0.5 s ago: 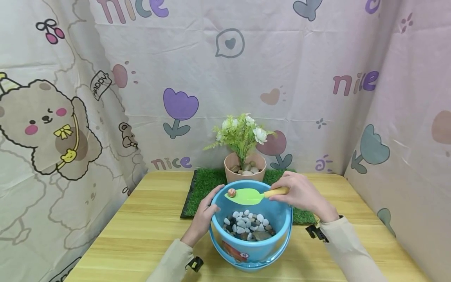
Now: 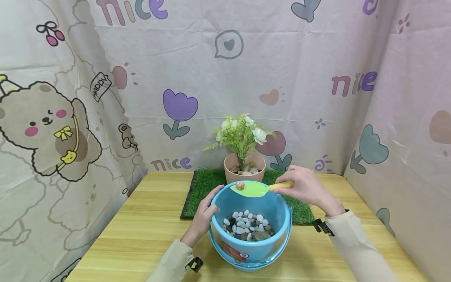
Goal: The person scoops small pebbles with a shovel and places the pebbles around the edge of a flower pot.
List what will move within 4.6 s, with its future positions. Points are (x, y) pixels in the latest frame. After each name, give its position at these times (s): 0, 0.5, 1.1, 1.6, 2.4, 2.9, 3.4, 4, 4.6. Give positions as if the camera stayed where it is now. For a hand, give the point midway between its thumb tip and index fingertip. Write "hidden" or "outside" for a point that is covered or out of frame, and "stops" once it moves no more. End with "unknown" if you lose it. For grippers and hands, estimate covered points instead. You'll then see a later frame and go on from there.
green toy shovel with yellow handle: (266, 189) (268, 178) (268, 172) (268, 172) (267, 177) (269, 187) (268, 210) (269, 225) (272, 218)
small pinkish-orange pebble: (240, 186) (245, 172) (248, 166) (255, 165) hidden hidden hidden hidden hidden
large brown pebble: (261, 236) (261, 236) (261, 236) (261, 236) (261, 236) (261, 236) (261, 236) (260, 225) (259, 215)
right hand: (272, 192) (274, 180) (272, 174) (272, 174) (272, 181) (273, 191) (275, 209) (273, 213) (272, 210)

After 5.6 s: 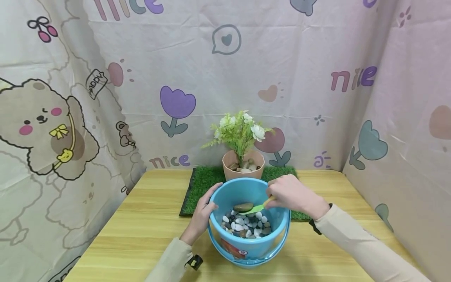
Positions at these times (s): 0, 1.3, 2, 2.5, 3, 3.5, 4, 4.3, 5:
green toy shovel with yellow handle: (260, 208) (256, 199) (255, 197) (255, 195) (255, 195) (255, 196) (256, 193) (258, 189) (262, 177)
large brown pebble: (243, 207) (236, 197) (235, 198) (233, 193) (233, 193) (233, 194) (235, 192) (235, 188) (240, 173)
right hand: (267, 208) (261, 200) (260, 199) (259, 197) (260, 197) (260, 198) (261, 195) (263, 191) (267, 177)

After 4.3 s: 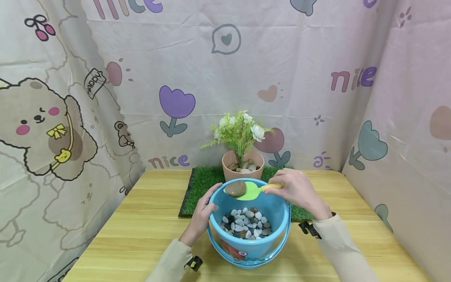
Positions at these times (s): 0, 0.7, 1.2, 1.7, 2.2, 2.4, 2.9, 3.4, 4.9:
green toy shovel with yellow handle: (259, 190) (262, 177) (260, 168) (254, 165) (250, 166) (251, 164) (253, 161) (254, 161) (281, 176)
large brown pebble: (235, 188) (240, 173) (241, 163) (239, 162) (236, 164) (234, 165) stops
right hand: (263, 191) (267, 178) (263, 170) (256, 168) (255, 170) (254, 168) (258, 164) (256, 165) (283, 183)

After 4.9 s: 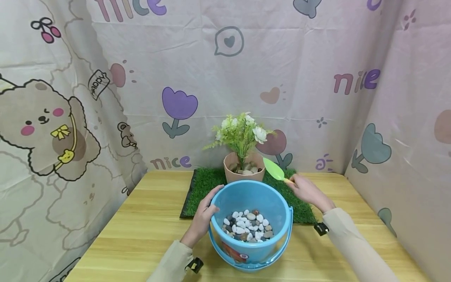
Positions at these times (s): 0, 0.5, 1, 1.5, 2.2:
green toy shovel with yellow handle: (283, 178) (295, 198) (297, 207) (298, 216) (299, 217)
right hand: (285, 186) (297, 207) (299, 216) (297, 229) (298, 223)

